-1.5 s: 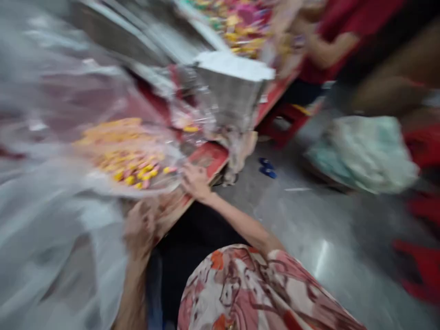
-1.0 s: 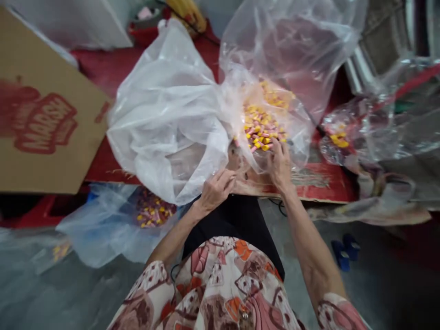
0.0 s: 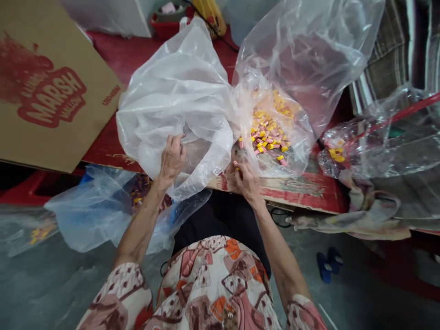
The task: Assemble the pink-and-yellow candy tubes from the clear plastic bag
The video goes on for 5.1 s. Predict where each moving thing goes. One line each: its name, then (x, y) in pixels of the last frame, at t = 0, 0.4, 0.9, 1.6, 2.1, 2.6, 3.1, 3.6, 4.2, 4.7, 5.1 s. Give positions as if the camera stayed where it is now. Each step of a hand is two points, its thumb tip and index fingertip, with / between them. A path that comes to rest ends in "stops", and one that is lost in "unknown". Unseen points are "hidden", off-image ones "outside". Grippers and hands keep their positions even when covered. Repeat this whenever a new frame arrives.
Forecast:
pink-and-yellow candy tube: (236, 165) (235, 175) (230, 175) (223, 174) (216, 177) (208, 180) hidden hidden hidden hidden hidden
pink-and-yellow candy tube: hidden hidden hidden (273, 155) (233, 170) (237, 170) hidden hidden hidden hidden hidden
pink-and-yellow candy tube: hidden hidden hidden hidden hidden hidden (283, 156) (270, 157) (238, 172) (245, 170) (238, 168)
left hand: (184, 146)/(187, 138) (231, 170)/(232, 171) (233, 174)/(237, 173) (239, 184)/(247, 182) (177, 164)/(179, 159) (224, 170)/(226, 164) (238, 175)/(237, 175) (242, 173)/(242, 175) (159, 185)/(163, 185) (202, 155)/(206, 155) (196, 170)/(203, 169)
right hand: (234, 168)/(232, 167) (234, 175)/(234, 171) (261, 150)/(257, 146) (266, 153)/(266, 149) (235, 170)/(233, 170) (238, 169)/(236, 170) (271, 164)/(266, 154) (269, 154)/(266, 154) (239, 173)/(236, 170) (244, 173)/(241, 169) (238, 170)/(236, 167)

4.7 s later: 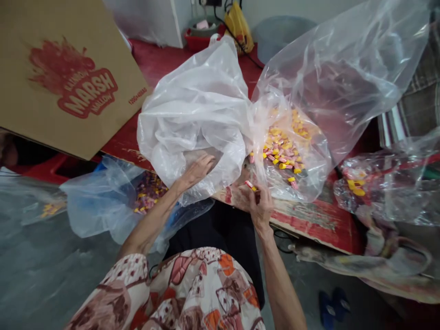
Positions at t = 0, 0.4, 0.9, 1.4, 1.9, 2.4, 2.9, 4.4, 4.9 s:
pink-and-yellow candy tube: (252, 186) (245, 183) (246, 181) (245, 183) (233, 175) (221, 167) (210, 160) hidden hidden
pink-and-yellow candy tube: (293, 182) (293, 182) (293, 182) (293, 182) (292, 181) (283, 178) (247, 181) (246, 179) (242, 185)
clear plastic tube cap: hidden hidden (223, 166) (230, 174) hidden hidden hidden hidden hidden
left hand: (211, 163)/(215, 164) (203, 178)/(210, 177) (220, 172)/(223, 166) (234, 177)/(234, 171) (245, 190)/(247, 190) (245, 191)/(247, 191) (210, 154)/(213, 153) unknown
right hand: (250, 189)/(248, 185) (245, 185)/(243, 182) (248, 184)/(245, 183) (247, 185)/(244, 185) (291, 185)/(286, 174) (284, 177)/(281, 178) (246, 180)/(245, 184) (250, 173)/(246, 179) (279, 194)/(270, 192)

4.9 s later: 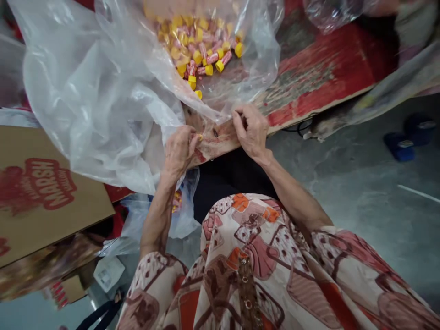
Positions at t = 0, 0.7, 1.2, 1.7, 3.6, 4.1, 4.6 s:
translucent white plastic bag: (96, 101) (96, 101) (96, 101) hidden (132, 119) stops
pink-and-yellow candy tube: (199, 138) (202, 153) hidden hidden hidden hidden hidden
left hand: (198, 137)/(196, 137) (203, 154)/(203, 152) unknown
right hand: (233, 113)/(229, 118) (235, 118)/(232, 123) (239, 117)/(239, 124) (235, 121)/(239, 127) unknown

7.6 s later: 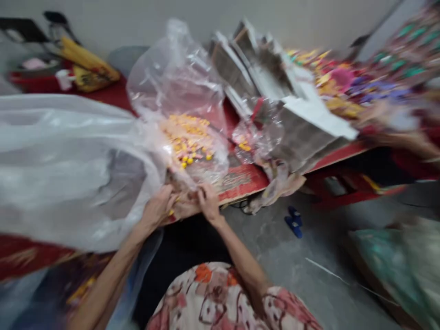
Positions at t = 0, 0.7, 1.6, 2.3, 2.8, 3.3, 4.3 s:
left hand: (172, 197)/(173, 201) (176, 196)/(177, 200) (96, 282)/(101, 277) (126, 192)/(128, 186) unknown
right hand: (197, 193)/(191, 190) (195, 161)/(189, 157) (179, 193)/(176, 193) (175, 196)/(184, 198) (179, 196)/(187, 198) unknown

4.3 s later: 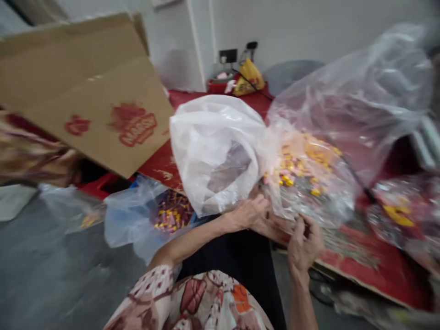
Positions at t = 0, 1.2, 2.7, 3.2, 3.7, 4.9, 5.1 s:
pink-and-yellow candy tube: hidden (264, 205) (219, 188) (239, 209) (250, 211) hidden hidden
left hand: (263, 212)/(267, 211) (237, 167)/(242, 156) (227, 176)/(230, 173) (255, 199)/(256, 197) (261, 200)/(261, 198) (237, 169)/(238, 163) (236, 172)/(238, 166)
right hand: (301, 217)/(297, 215) (264, 207)/(260, 203) (265, 202)/(258, 200) (265, 210)/(265, 196) (308, 225)/(302, 212) (260, 209)/(254, 204) (260, 204)/(258, 201)

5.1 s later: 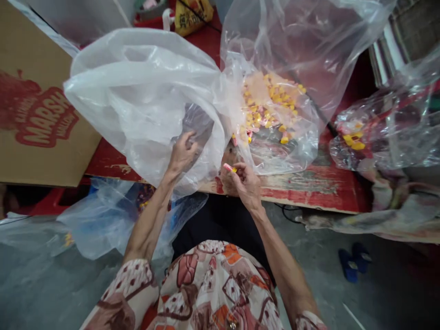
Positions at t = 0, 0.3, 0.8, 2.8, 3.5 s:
pink-and-yellow candy tube: (230, 169) (227, 170) (236, 177) hidden hidden
pink-and-yellow candy tube: hidden hidden hidden (267, 159) (230, 174)
left hand: (200, 144)/(200, 136) (200, 156)/(200, 157) (232, 169)/(233, 172) unknown
right hand: (230, 171)/(229, 168) (227, 172)/(228, 167) (236, 178)/(238, 170) (260, 161)/(260, 159) (238, 173)/(232, 168)

